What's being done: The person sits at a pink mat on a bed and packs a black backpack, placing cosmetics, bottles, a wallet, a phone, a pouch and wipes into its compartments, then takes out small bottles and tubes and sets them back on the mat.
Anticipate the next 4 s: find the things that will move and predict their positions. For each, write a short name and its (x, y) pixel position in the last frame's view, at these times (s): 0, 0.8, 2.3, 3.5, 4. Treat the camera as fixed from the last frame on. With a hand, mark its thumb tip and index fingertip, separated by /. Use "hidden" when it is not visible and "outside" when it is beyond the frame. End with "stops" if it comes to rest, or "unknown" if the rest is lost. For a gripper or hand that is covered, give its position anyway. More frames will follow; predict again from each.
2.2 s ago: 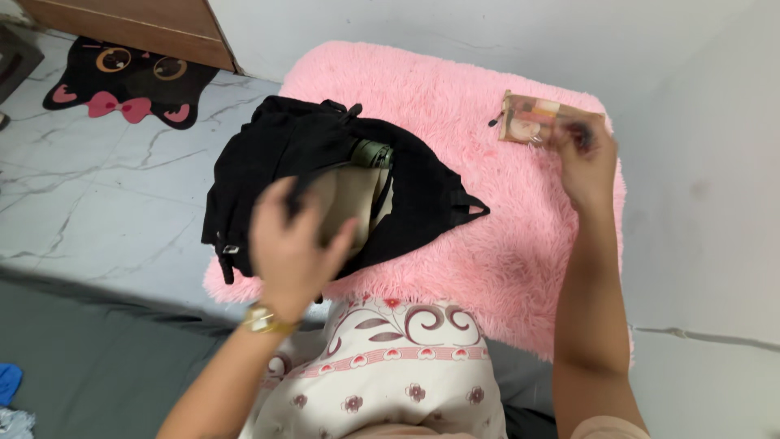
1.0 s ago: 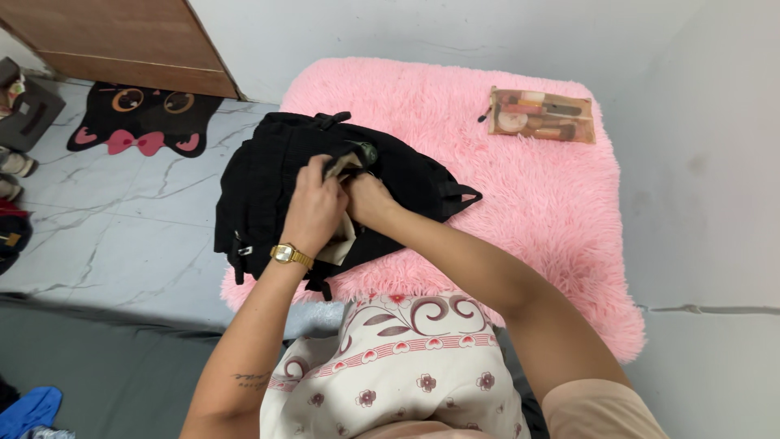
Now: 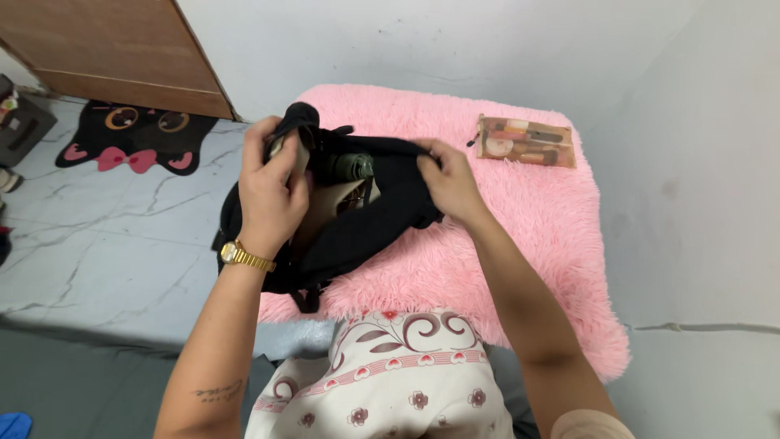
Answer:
black backpack: (335, 207) (420, 186) (404, 168) (388, 171) (381, 167)
green folded umbrella: (351, 166) (351, 166) (384, 192) (311, 135) (311, 135)
left hand: (293, 168)/(297, 136) (326, 160)/(364, 126) (349, 256)/(368, 250) (325, 162)/(322, 138) (325, 167)/(317, 128)
right hand: (418, 157)/(407, 143) (457, 55)/(461, 76) (414, 205)/(417, 170) (380, 173)/(382, 175) (417, 193)/(413, 198)

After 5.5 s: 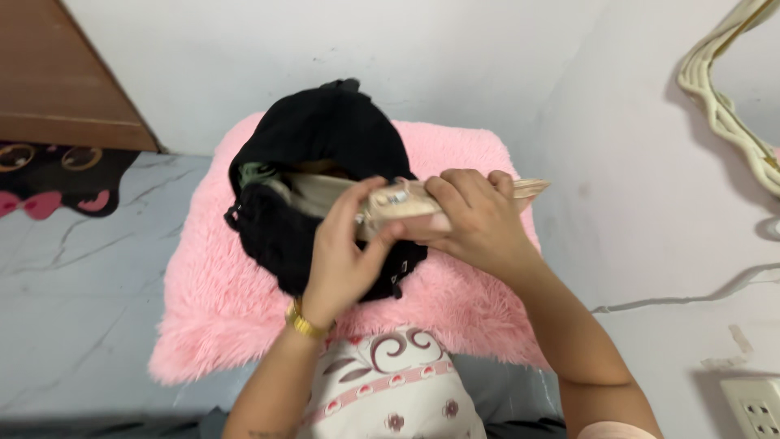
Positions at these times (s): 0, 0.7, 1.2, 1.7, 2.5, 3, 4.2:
beige mesh cosmetics pouch: (433, 207) (357, 219) (362, 227) (359, 236) (358, 245) (351, 251) (351, 246)
pink lip tint tube with white cap: hidden hidden hidden hidden (360, 262) (355, 260) (378, 230)
left hand: (396, 225)/(371, 180) (305, 213)/(305, 205) (308, 225)/(307, 208) (348, 264)/(336, 252) (339, 280)/(334, 267) (334, 275)/(324, 261) (325, 279)/(298, 242)
right hand: (414, 239)/(432, 184) (311, 210)/(307, 198) (427, 203)/(427, 181) (385, 233)/(376, 205) (379, 226)/(363, 217) (382, 268)/(353, 238) (405, 242)/(391, 218)

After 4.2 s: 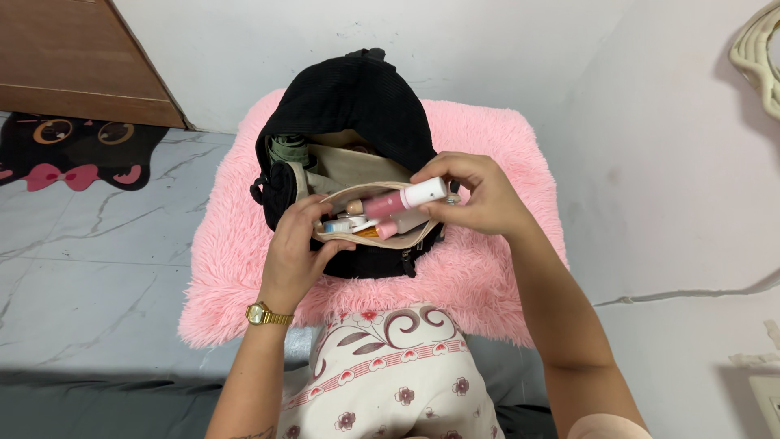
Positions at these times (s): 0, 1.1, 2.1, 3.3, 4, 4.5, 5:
black backpack: (350, 161) (350, 161) (350, 161) (350, 161) (350, 161) (354, 169) (364, 180)
beige mesh cosmetics pouch: (375, 216) (373, 208) (379, 218) (460, 207) (438, 222) (381, 140) (363, 157)
pink lip tint tube with white cap: (405, 199) (386, 189) hidden hidden hidden hidden hidden
left hand: (350, 246)/(326, 207) (329, 207)/(311, 214) (423, 201)/(427, 191) (407, 211)/(410, 178) (398, 232)/(378, 180) (370, 262)/(389, 236) (371, 248)/(351, 187)
right hand: (431, 211)/(418, 186) (452, 194)/(455, 178) (446, 195)/(451, 188) (536, 189)/(533, 187) (449, 244)/(450, 208) (376, 167)/(392, 122) (376, 186)/(384, 142)

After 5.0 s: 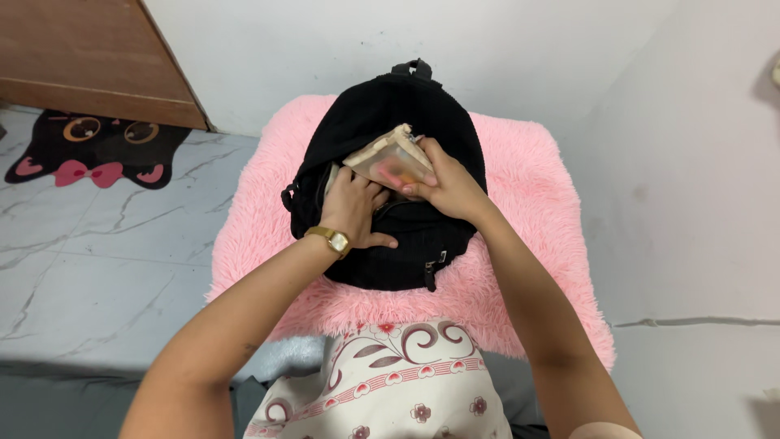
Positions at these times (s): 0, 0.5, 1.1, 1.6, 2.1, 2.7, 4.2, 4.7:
beige mesh cosmetics pouch: (390, 161) (380, 177) (358, 188) hidden hidden hidden hidden hidden
left hand: (392, 251)/(374, 190) (340, 249)/(324, 176) (339, 222)/(323, 189) (317, 180)/(326, 157) (331, 164)/(338, 164) (288, 176)/(276, 183) (371, 119)/(362, 122) (304, 162)/(255, 128)
right hand: (402, 190)/(411, 147) (392, 201)/(394, 160) (375, 196)/(369, 177) (471, 162)/(466, 176) (476, 159)/(456, 165) (437, 191)/(440, 178) (484, 188)/(479, 191) (471, 196)/(506, 171)

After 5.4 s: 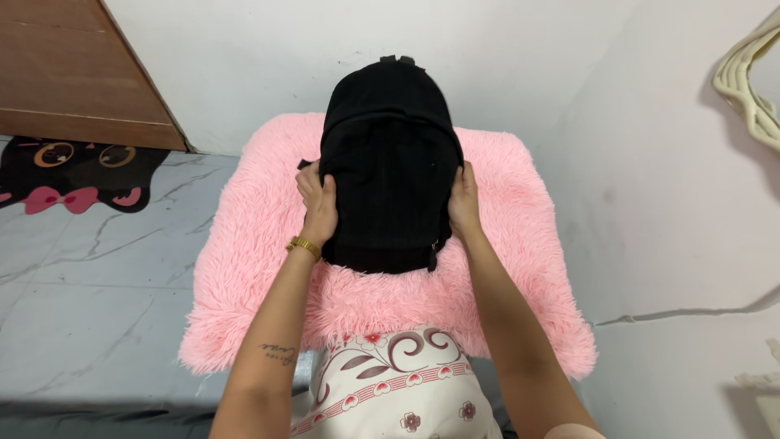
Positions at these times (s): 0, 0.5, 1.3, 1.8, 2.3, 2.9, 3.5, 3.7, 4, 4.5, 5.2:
black backpack: (389, 168) (385, 169) (385, 169) (385, 169) (385, 169) (381, 170) (393, 166) (392, 169) (386, 164) (379, 161) (287, 182)
left hand: (331, 175)/(320, 158) (294, 230)/(298, 225) (249, 242)/(273, 215) (318, 241)/(311, 219) (412, 267)/(413, 252) (423, 259)/(415, 260) (332, 249)/(328, 254) (315, 244)/(308, 242) (336, 219)/(292, 189) (321, 172)/(323, 160) (221, 212)/(212, 202)
right hand: (460, 164)/(449, 156) (476, 232)/(469, 229) (511, 243)/(489, 222) (473, 235)/(466, 223) (469, 233)/(465, 221) (423, 236)/(425, 242) (441, 233)/(437, 241) (437, 237)/(435, 243) (442, 234)/(457, 225) (437, 161)/(437, 154) (352, 185)/(360, 167)

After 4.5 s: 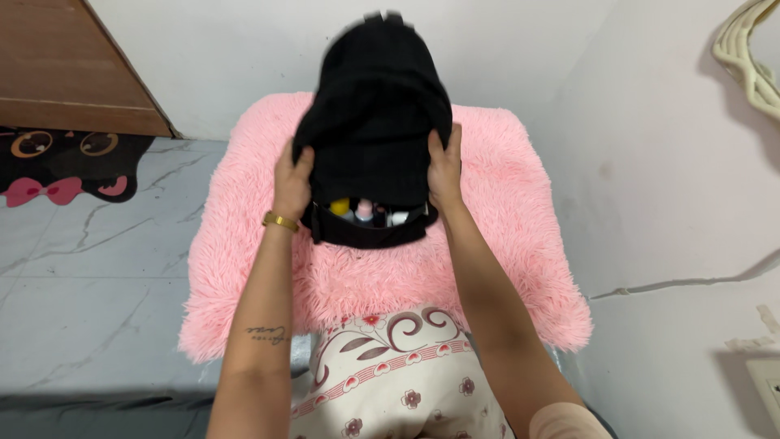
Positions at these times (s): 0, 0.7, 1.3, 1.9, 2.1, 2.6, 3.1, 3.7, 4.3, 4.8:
black backpack: (372, 134) (276, 157) (281, 147) stops
small bottle with yellow cap: (340, 210) (340, 210) (261, 226) (359, 234) (451, 242) (523, 241) stops
small pink spray bottle: (364, 211) (364, 211) (364, 211) (364, 211) (364, 211) (364, 211) (289, 227) (324, 236) (506, 236) (505, 244)
left hand: (311, 147)/(312, 133) (208, 191)/(197, 180) (265, 234)/(250, 223) (371, 238)/(344, 209) (387, 246)/(374, 209) (282, 254)/(276, 241) (285, 230)/(280, 232) (315, 235)/(303, 224) (380, 264)/(371, 234) (262, 256)/(268, 235)
right hand: (432, 132)/(432, 125) (344, 160)/(352, 140) (313, 231)/(303, 209) (362, 259)/(372, 225) (453, 241)/(453, 228) (527, 235)/(528, 227) (416, 244)/(421, 221) (345, 267)/(354, 227) (498, 244)/(513, 238) (500, 249)/(520, 242)

